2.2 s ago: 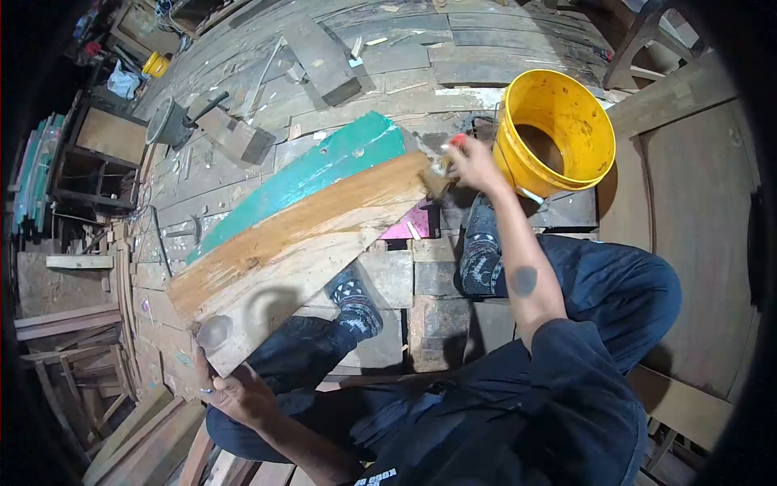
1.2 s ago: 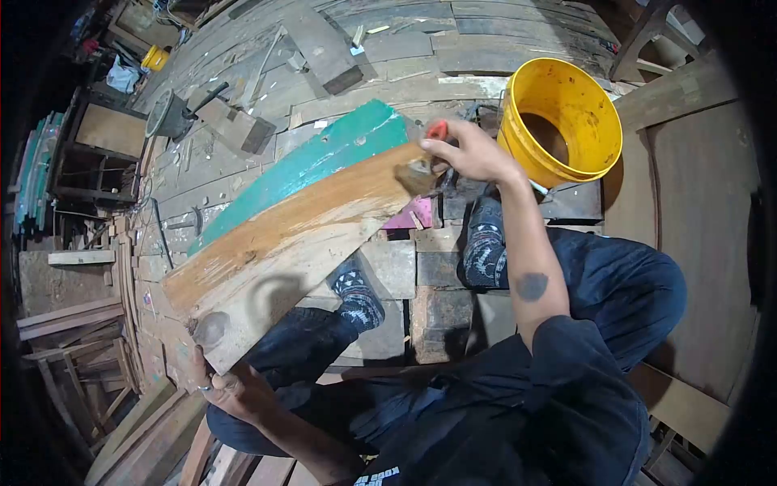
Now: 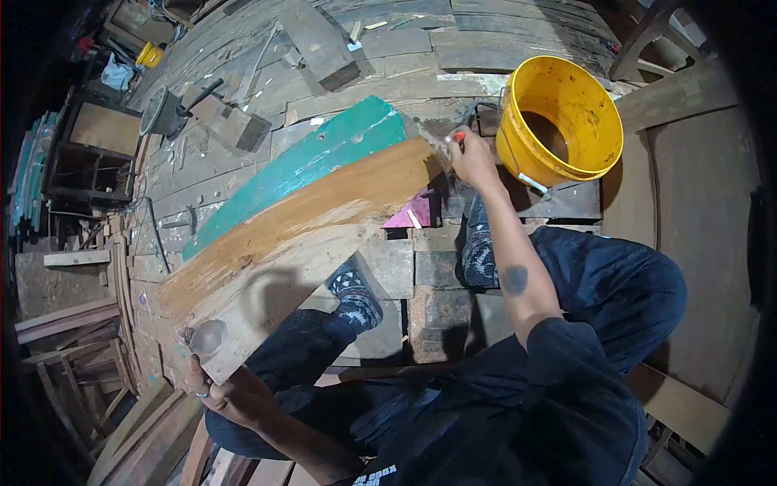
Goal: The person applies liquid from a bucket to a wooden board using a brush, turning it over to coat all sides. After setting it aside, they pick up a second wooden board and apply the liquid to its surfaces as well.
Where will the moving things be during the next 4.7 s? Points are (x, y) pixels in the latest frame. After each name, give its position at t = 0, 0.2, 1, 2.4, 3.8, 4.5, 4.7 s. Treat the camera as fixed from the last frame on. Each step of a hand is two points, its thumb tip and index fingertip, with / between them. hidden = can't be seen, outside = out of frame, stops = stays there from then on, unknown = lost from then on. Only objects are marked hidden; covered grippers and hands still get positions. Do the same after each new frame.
wooden board with knot hole: (299, 241) (291, 246) (285, 262) (310, 274) hidden hidden hidden
paintbrush with red-tipped handle: (447, 148) (415, 140) (381, 168) (422, 191) (421, 197) (375, 289) (364, 312)
left hand: (213, 386)/(187, 353) (212, 394)/(188, 353) (220, 396)/(195, 356) (228, 414)/(202, 383) unknown
right hand: (449, 137)/(457, 135) (415, 146)/(422, 137) (407, 144)/(401, 144) (438, 188)/(439, 182) (441, 211)/(442, 206) (428, 332)/(435, 304) (420, 343)/(424, 322)

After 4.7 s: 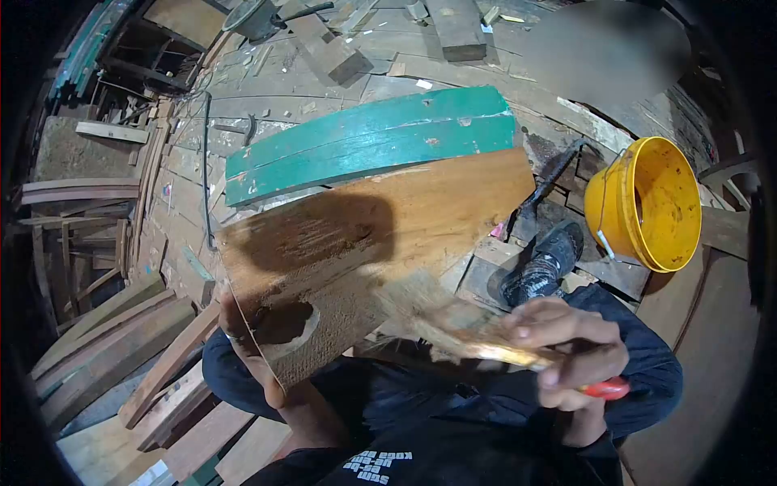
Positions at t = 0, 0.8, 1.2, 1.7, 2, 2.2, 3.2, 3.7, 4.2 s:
wooden board with knot hole: hidden hidden (372, 253) (359, 256) (378, 223) (377, 227) (356, 255) (341, 266) (354, 243)
paintbrush with red-tipped handle: (492, 346) (542, 207) (498, 166) (486, 303) (397, 347) (408, 353) (487, 201) (382, 293) (366, 353)
right hand: (544, 398)/(550, 379) (567, 191)/(541, 180) (548, 141)/(533, 144) (502, 308)/(519, 265) (465, 337)/(463, 282) (490, 344)/(485, 288) (547, 168)/(542, 171) (463, 414)/(485, 342) (445, 447)/(440, 392)

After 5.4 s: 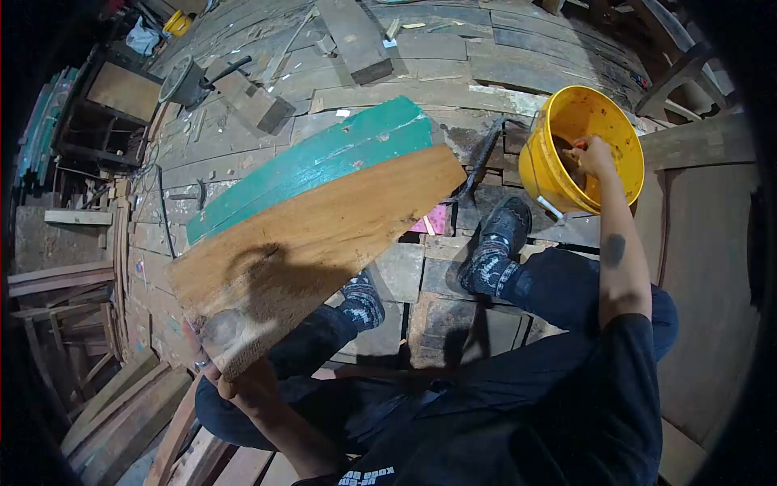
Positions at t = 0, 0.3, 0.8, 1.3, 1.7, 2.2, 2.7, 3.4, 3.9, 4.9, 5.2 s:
wooden board with knot hole: (310, 243) (305, 245) (299, 252) (311, 256) (303, 259) (259, 282) (235, 263) (253, 277) (262, 268) (257, 260) (256, 258)
paintbrush with red-tipped handle: (573, 158) (570, 158) (604, 114) (603, 128) (614, 120) (442, 132) (298, 279) (340, 244) (300, 365) (307, 337) (307, 328)
left hand: (228, 370)/(194, 314) (230, 368)/(198, 314) (220, 399)/(180, 364) (219, 411)/(179, 380) (220, 404)/(176, 370) (236, 395)/(197, 333) (240, 390)/(201, 334) (232, 379)/(200, 330) (233, 378)/(199, 334) unknown
right hand: (574, 150)/(577, 143) (572, 149)/(574, 144) (630, 105)/(629, 107) (630, 117)/(632, 120) (643, 115)/(643, 117) (563, 79)/(515, 70) (387, 245)/(372, 217) (424, 213)/(418, 190) (380, 433)/(363, 429) (381, 406)/(368, 397) (380, 395)/(373, 364)

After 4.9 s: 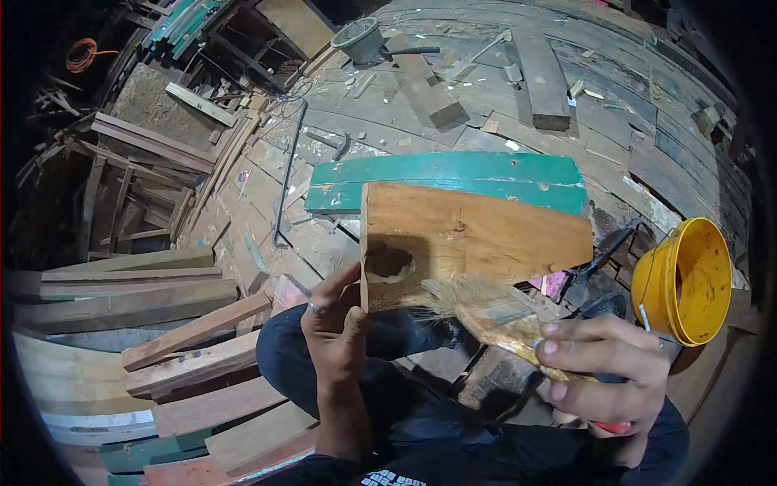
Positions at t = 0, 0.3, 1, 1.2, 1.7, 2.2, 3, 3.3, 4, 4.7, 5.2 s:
wooden board with knot hole: (461, 242) (461, 239) (465, 239) (456, 240) (461, 241) (458, 246) (460, 241) (473, 240) (478, 241) (460, 230) (487, 243)
paintbrush with red-tipped handle: (516, 334) (528, 327) (525, 296) (555, 265) (544, 273) (558, 257) (601, 237) (567, 262) (598, 258) (559, 259) (619, 258)
right hand: (548, 414)/(553, 402) (566, 402)/(577, 374) (620, 277)/(603, 261) (618, 251)/(608, 242) (604, 293)/(602, 268) (603, 324)/(597, 314) (622, 232)/(621, 227) (579, 267)/(589, 255) (633, 252)/(627, 249) (618, 245)/(604, 232) (642, 257)/(640, 257)

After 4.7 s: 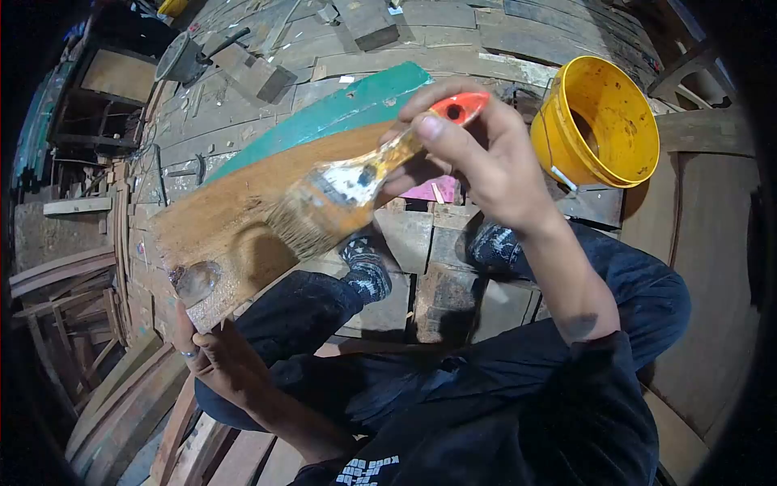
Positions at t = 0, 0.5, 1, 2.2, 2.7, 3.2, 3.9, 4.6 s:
wooden board with knot hole: (279, 200) (313, 197) (314, 192) (313, 215) (288, 229) (309, 212) (311, 208) (263, 247)
paintbrush with red-tipped handle: (358, 180) (502, 132) (469, 91) (457, 120) (369, 166) (454, 125) (475, 120) (207, 220)
left hand: (194, 340)/(181, 301) (194, 340)/(179, 298) (194, 346)/(176, 303) (212, 367)/(187, 312) (223, 369)/(194, 324) (214, 357)/(183, 314) (222, 363)/(191, 317) (229, 356)/(230, 320)
right hand: (430, 120)/(411, 115) (527, 120)/(526, 121) (508, 75)/(497, 80) (459, 106)/(463, 103) (462, 76)/(418, 91) (492, 87)/(484, 98) (482, 114)/(485, 110) (205, 215)/(208, 141)

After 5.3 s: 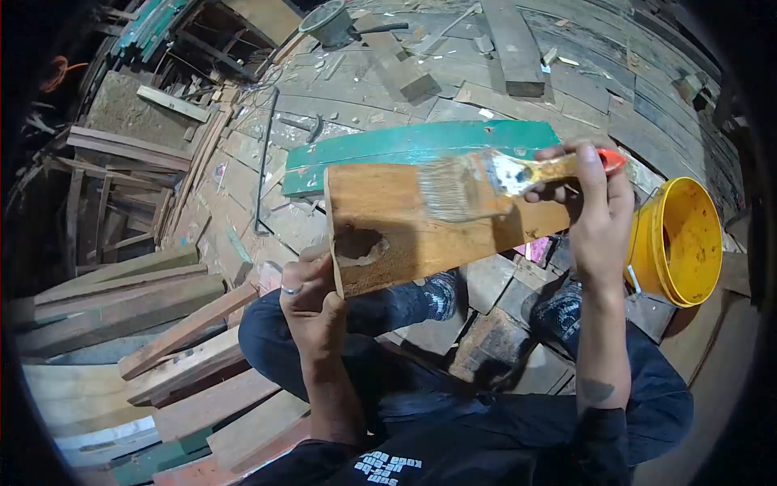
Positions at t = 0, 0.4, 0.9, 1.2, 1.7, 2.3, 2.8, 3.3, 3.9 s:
wooden board with knot hole: (425, 227) (441, 218) (447, 245) (450, 246) (454, 248) (460, 251) (472, 245) (533, 274) (540, 214)
paintbrush with red-tipped handle: (510, 176) (565, 178) (568, 193) (586, 217) (589, 207) (591, 203) (713, 203) (672, 244) (672, 240)
left hand: (337, 301)/(313, 258) (346, 306)/(336, 270) (320, 277)/(287, 208) unknown
right hand: (589, 146)/(566, 148) (603, 169)/(593, 163) (622, 168)/(602, 171) (623, 208)/(613, 208) (600, 204)/(599, 199) (604, 194)/(603, 191) (739, 207)/(733, 198) (679, 236)/(681, 233) (680, 233)/(683, 228)

